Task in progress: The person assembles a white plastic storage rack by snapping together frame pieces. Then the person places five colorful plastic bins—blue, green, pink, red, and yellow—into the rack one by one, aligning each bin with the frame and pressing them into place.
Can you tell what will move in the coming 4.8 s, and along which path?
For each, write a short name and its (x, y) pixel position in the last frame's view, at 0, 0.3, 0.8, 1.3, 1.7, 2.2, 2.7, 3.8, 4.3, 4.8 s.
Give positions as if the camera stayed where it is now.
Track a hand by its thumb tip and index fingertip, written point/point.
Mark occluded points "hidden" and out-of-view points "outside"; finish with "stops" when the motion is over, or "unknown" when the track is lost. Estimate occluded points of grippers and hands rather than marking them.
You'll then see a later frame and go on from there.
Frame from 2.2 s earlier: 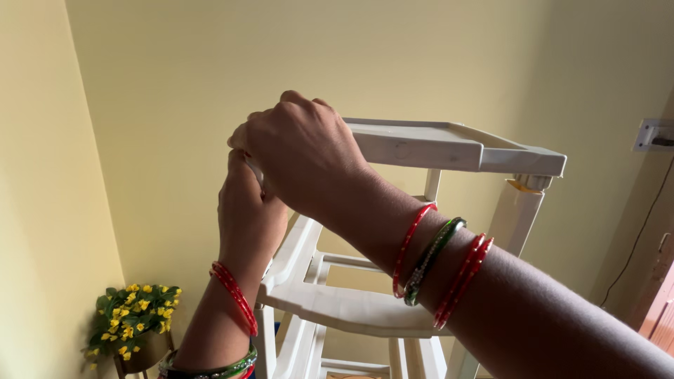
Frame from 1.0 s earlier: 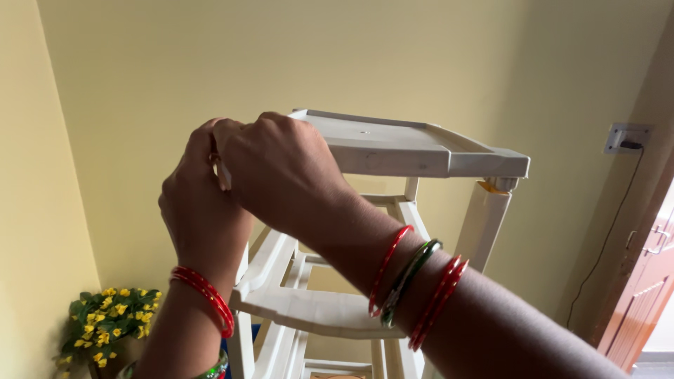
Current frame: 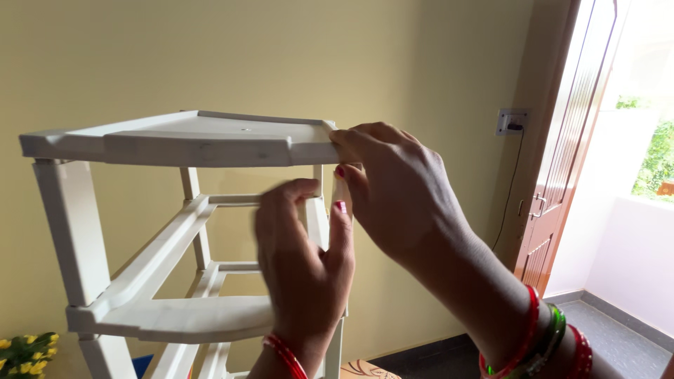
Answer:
white plastic rack top panel: (216, 135) (219, 135) (221, 134) (218, 137) (220, 140) (218, 140) (216, 130) (189, 117) stops
left hand: (338, 205)/(313, 182) (355, 196)/(336, 169) (360, 199)/(351, 200) (359, 195)/(340, 174) (348, 198)/(338, 185) (344, 203)/(314, 170) (330, 200)/(324, 186) (338, 190)/(330, 177) (359, 135)/(356, 97) (289, 107)/(273, 80)
right hand: (340, 167)/(336, 131) (336, 173)/(332, 136) (341, 172)/(332, 139) (343, 171)/(328, 141) (332, 182)/(328, 139) (321, 206)/(345, 118) (321, 195)/(325, 134) (315, 185)/(303, 127) (302, 135)/(277, 117) (258, 145)/(271, 102)

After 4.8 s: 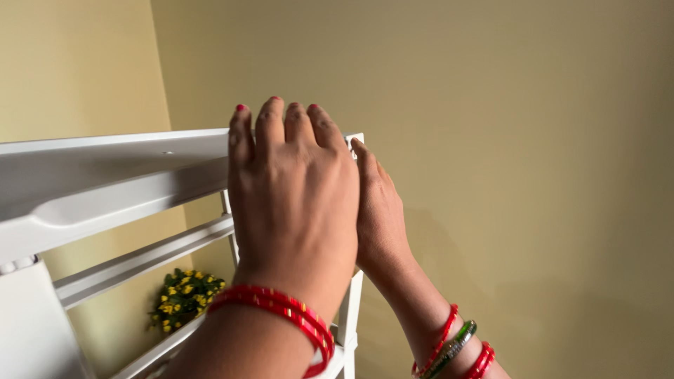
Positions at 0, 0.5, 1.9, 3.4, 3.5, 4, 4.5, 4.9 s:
white plastic rack top panel: (132, 166) (119, 151) (152, 145) (139, 139) (137, 138) (135, 142) (137, 151) (128, 145)
left hand: (327, 154)/(307, 109) (318, 149)/(317, 161) (323, 139)/(322, 131) (329, 137)/(348, 99) (331, 135)/(346, 102) (339, 128)/(342, 127) (337, 135)/(342, 135) (334, 147)/(340, 138)
right hand: (312, 192)/(356, 134) (330, 159)/(361, 142) (328, 159)/(352, 134) (349, 141)/(336, 127) (351, 141)/(337, 128) (355, 137)/(335, 132) (357, 139)/(342, 143) (362, 139)/(340, 135)

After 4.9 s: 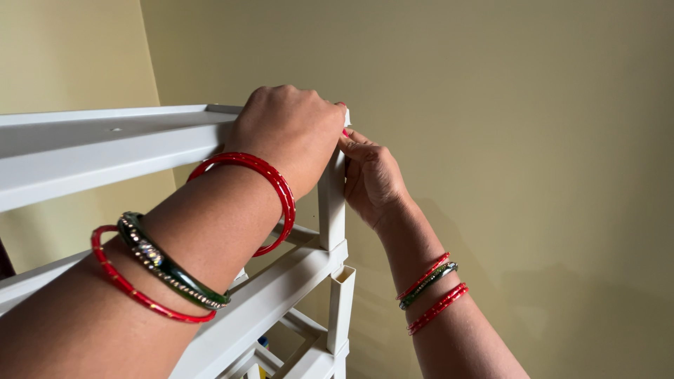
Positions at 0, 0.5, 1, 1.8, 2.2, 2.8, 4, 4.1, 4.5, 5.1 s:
white plastic rack top panel: (95, 138) (82, 143) (81, 180) (61, 137) stops
left hand: (311, 140)/(317, 131) (316, 155)/(322, 115) (303, 146)/(299, 151) (125, 132)/(119, 137) outside outside outside (7, 120)/(12, 78) (83, 134)/(84, 92) (193, 177)/(204, 173)
right hand: (341, 132)/(321, 128) (341, 144)/(337, 134) (324, 135)/(318, 103) (118, 107)/(89, 18) unknown

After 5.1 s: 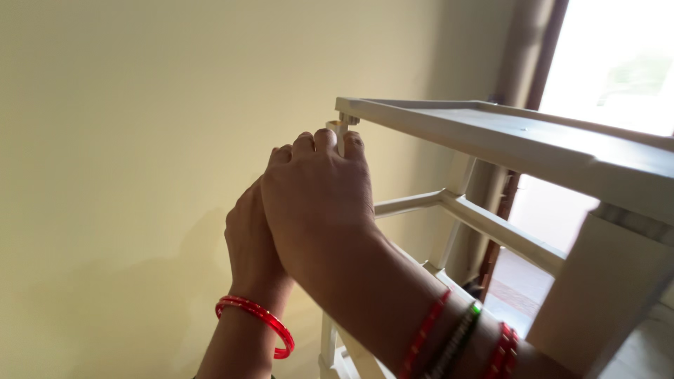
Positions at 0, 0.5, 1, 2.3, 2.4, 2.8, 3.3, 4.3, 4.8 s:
white plastic rack top panel: (516, 128) (540, 135) (523, 134) (567, 147) (566, 150) (567, 154) (576, 152) (591, 158) (574, 158)
left hand: (308, 195)/(294, 191) (348, 185)/(339, 160) (350, 162)/(332, 132) (345, 144)/(334, 123) (346, 147)/(336, 127) (343, 147)/(338, 130) (346, 148)/(339, 126) (361, 134)/(305, 94) (349, 138)/(344, 97)
right hand: (292, 216)/(299, 159) (324, 167)/(334, 124) (312, 142)/(318, 106) (327, 160)/(334, 133) (326, 160)/(333, 133) (326, 157)/(334, 132) (333, 157)/(337, 129) (343, 148)/(341, 129) (344, 147)/(352, 125)

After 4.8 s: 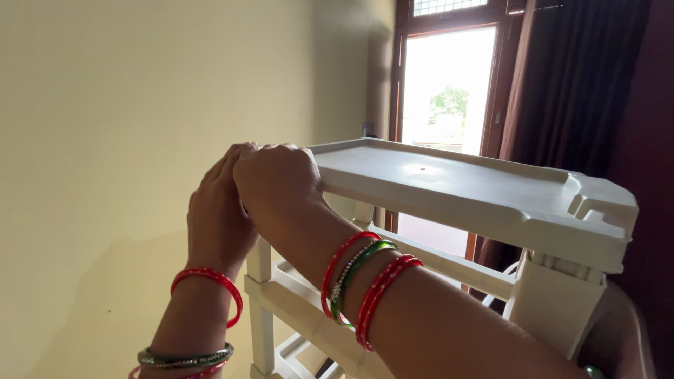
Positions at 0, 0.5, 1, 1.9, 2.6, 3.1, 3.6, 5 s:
white plastic rack top panel: (442, 177) (435, 176) (405, 183) (408, 167) (408, 166) (430, 175) (425, 178) (450, 192)
left hand: (263, 183)/(252, 146) (270, 180)/(252, 150) (238, 189)/(244, 152) (307, 189)/(301, 186) (437, 185)/(399, 200) (430, 256)/(403, 222) (483, 230)/(474, 180) (433, 251)/(440, 178)
right hand: (259, 192)/(263, 170) (255, 199)/(263, 186) (256, 221)/(262, 186) (359, 239)/(382, 237) (400, 265)/(382, 194) (413, 243)/(421, 206) (441, 209)/(442, 192) (454, 236)/(457, 184)

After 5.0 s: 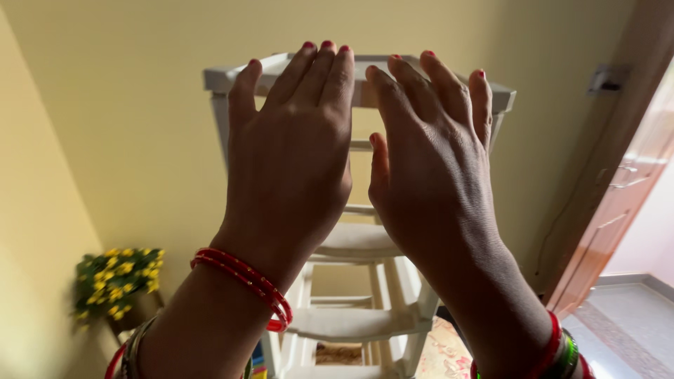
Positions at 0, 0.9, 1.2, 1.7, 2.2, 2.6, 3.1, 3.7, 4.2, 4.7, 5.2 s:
stack of colorful plastic bins: (258, 363) (258, 363) (258, 363) (258, 363) (258, 363) (258, 363) (258, 363) (248, 345) (252, 333) (231, 337) outside
left hand: (314, 133)/(338, 51) (0, 324)/outside outside (41, 358)/(29, 300) (154, 357)/(145, 327) outside/(185, 360) outside outside outside (194, 372)/(204, 376) outside
right hand: (384, 141)/(382, 70) (22, 333)/outside outside (71, 360)/(48, 298) (159, 357)/(159, 324) (190, 378)/(191, 349) outside/(224, 376) outside (232, 368)/(226, 362) (209, 375)/(206, 355) outside

